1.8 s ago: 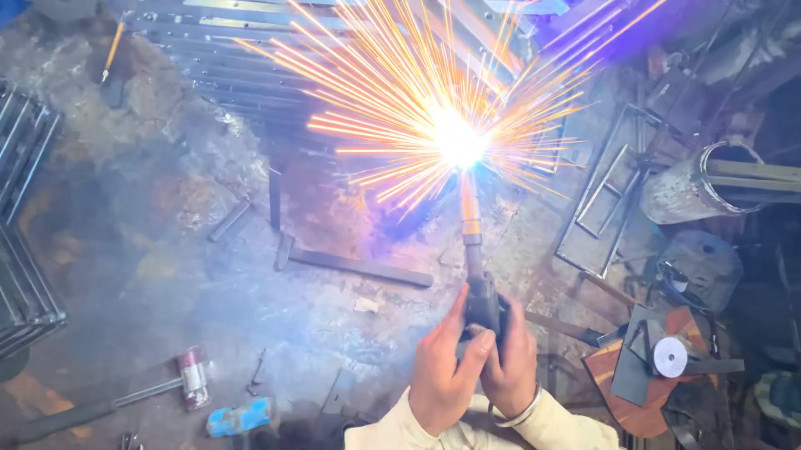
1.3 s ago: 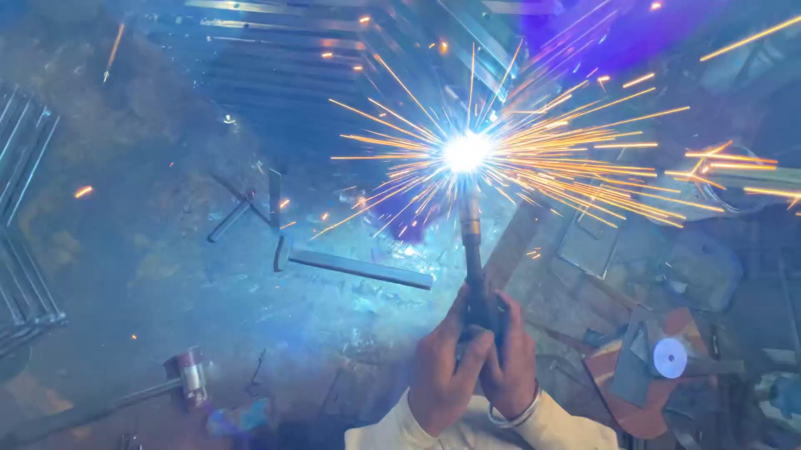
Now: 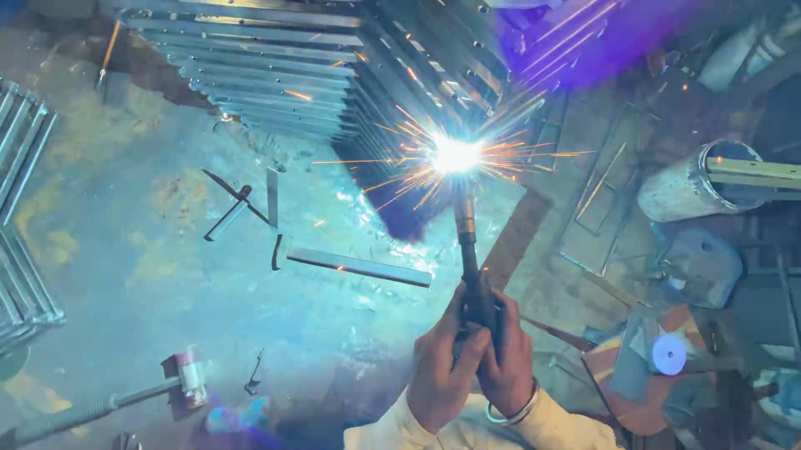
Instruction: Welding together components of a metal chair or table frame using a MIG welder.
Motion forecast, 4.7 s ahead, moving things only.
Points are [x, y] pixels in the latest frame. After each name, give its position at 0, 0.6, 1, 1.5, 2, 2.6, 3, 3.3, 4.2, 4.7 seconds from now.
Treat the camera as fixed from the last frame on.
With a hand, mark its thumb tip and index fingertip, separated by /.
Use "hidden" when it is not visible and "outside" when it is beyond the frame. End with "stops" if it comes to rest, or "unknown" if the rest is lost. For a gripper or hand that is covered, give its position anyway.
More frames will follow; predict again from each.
MIG welding torch: [471, 265] [483, 261] [480, 257] [480, 255] [478, 253] [475, 251] [479, 252] [497, 251] [491, 246] [489, 244]
left hand: [483, 333]/[465, 285] [494, 344]/[469, 282] [491, 341]/[465, 279] [492, 340]/[467, 279] [491, 340]/[465, 278] [489, 333]/[467, 277] [492, 331]/[475, 284] [506, 351]/[478, 278] [501, 347]/[476, 278] [501, 341]/[474, 276]
right hand: [483, 325]/[493, 290] [485, 320]/[497, 282] [481, 322]/[499, 283] [479, 318]/[495, 280] [479, 319]/[495, 278] [478, 316]/[493, 278] [479, 310]/[488, 285] [496, 315]/[500, 283] [489, 310]/[502, 277] [487, 307]/[499, 273]

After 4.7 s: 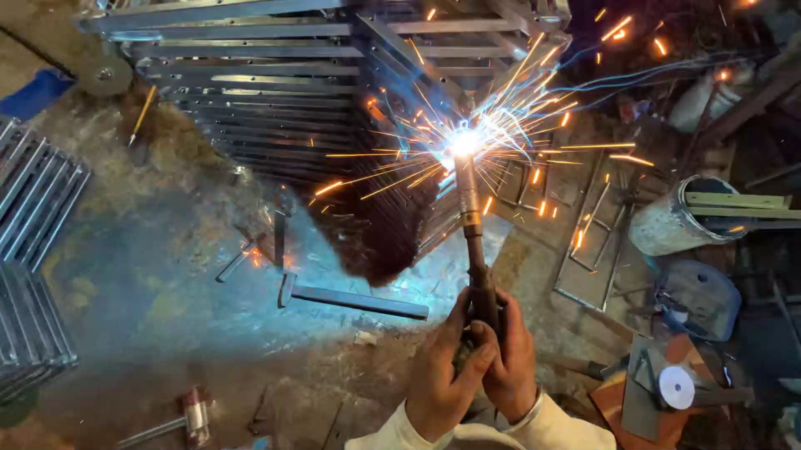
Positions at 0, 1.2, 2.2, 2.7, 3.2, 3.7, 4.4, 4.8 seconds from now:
MIG welding torch: [477, 260] [473, 258] [485, 256] [483, 252] [481, 252] [479, 251] [487, 249] [489, 246]

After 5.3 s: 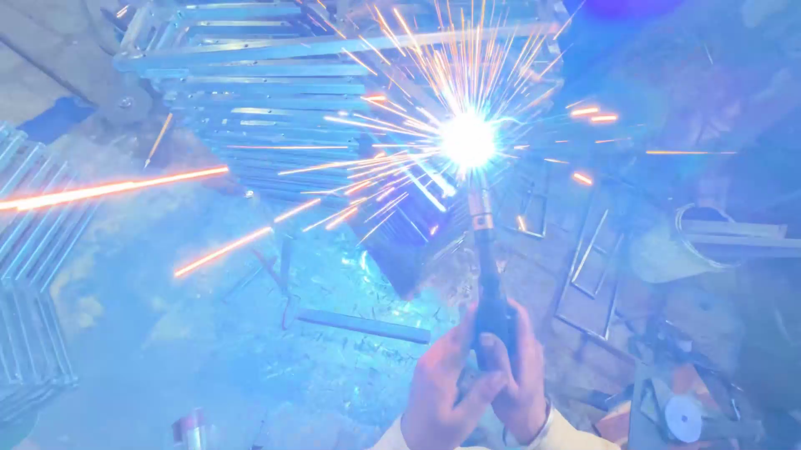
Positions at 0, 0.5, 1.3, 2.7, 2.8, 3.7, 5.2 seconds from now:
MIG welding torch: [487, 266] [488, 266] [483, 265] [483, 266] [482, 266] [483, 266] [484, 285]
left hand: [501, 379]/[471, 303] [499, 375]/[470, 304] [492, 371]/[467, 304] [494, 372]/[469, 305] [495, 371]/[469, 303] [491, 365]/[468, 301] [489, 372]/[470, 314]
right hand: [486, 335]/[491, 300] [485, 331]/[490, 299] [481, 331]/[485, 300] [479, 329]/[484, 300] [480, 329]/[485, 299] [478, 329]/[482, 301] [483, 334]/[481, 314]

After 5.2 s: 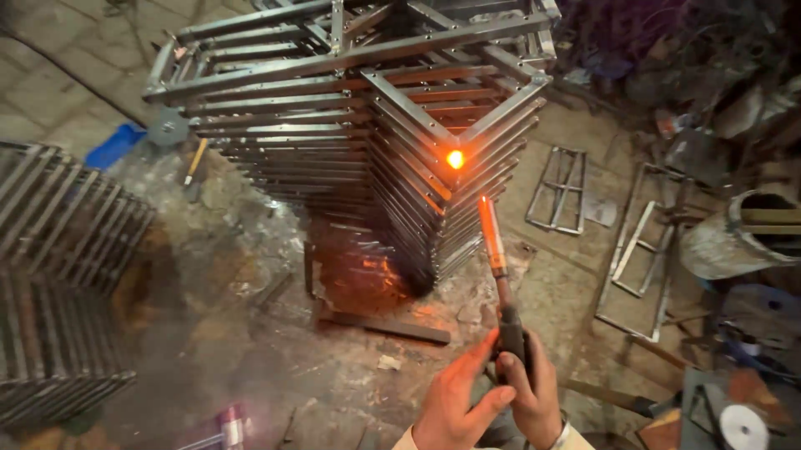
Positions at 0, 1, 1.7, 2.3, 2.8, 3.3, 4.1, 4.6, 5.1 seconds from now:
MIG welding torch: [506, 300] [489, 309] [493, 293] [516, 289] [506, 269] [481, 292] [486, 280] [530, 228] [566, 156]
black welding cable: hidden [509, 354] [509, 354] [509, 354] [509, 354] [509, 354] [509, 354] [509, 354] [567, 242]
left hand: [508, 390]/[490, 330] [523, 377]/[497, 343] [507, 376]/[479, 347] [415, 417]/[394, 414] outside [411, 436]/[396, 439] [386, 421]/[367, 417] unknown
right hand: [506, 351]/[506, 329] [511, 344]/[503, 336] [521, 326]/[512, 310] [538, 321]/[531, 320] [528, 303]/[523, 302] [514, 316]/[502, 297] [511, 311]/[508, 289] [556, 264]/[551, 252] [580, 182]/[567, 191]

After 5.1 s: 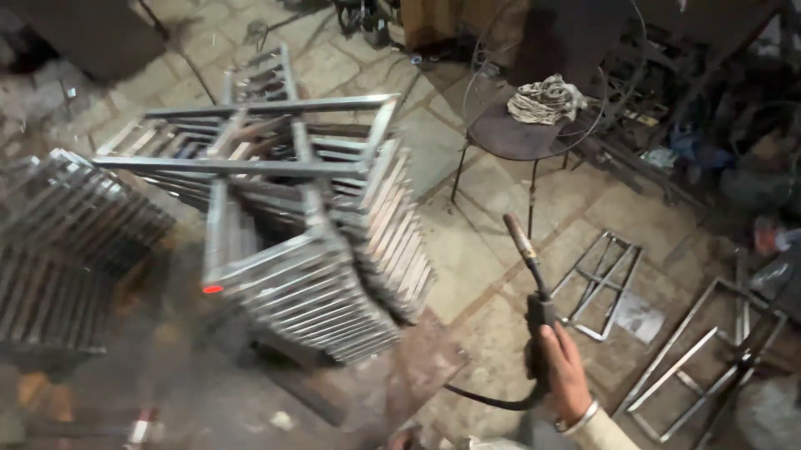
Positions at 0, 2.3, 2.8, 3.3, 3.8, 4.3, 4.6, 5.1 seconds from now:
MIG welding torch: [541, 294] hidden hidden outside outside [0, 163] outside outside
black welding cable: [491, 401] [304, 98] [245, 145] [226, 163] [217, 174] [193, 169] [193, 166] [168, 165]

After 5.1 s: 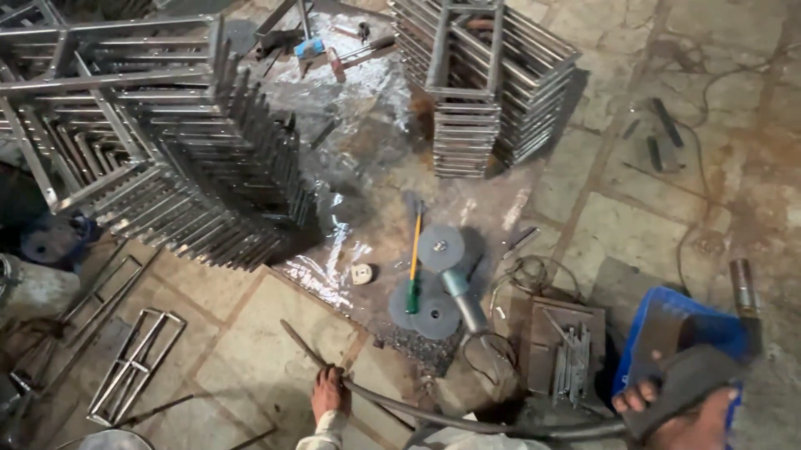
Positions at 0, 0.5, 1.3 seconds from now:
MIG welding torch: [723, 360] [746, 349] [789, 382]
black welding cable: [438, 421] [456, 410] [496, 429]
left hand: [346, 377]/[341, 370] [354, 390]/[347, 376] [344, 404]/[333, 399]
right hand: [742, 392]/[645, 350] [773, 349]/[681, 316] outside/[725, 376]

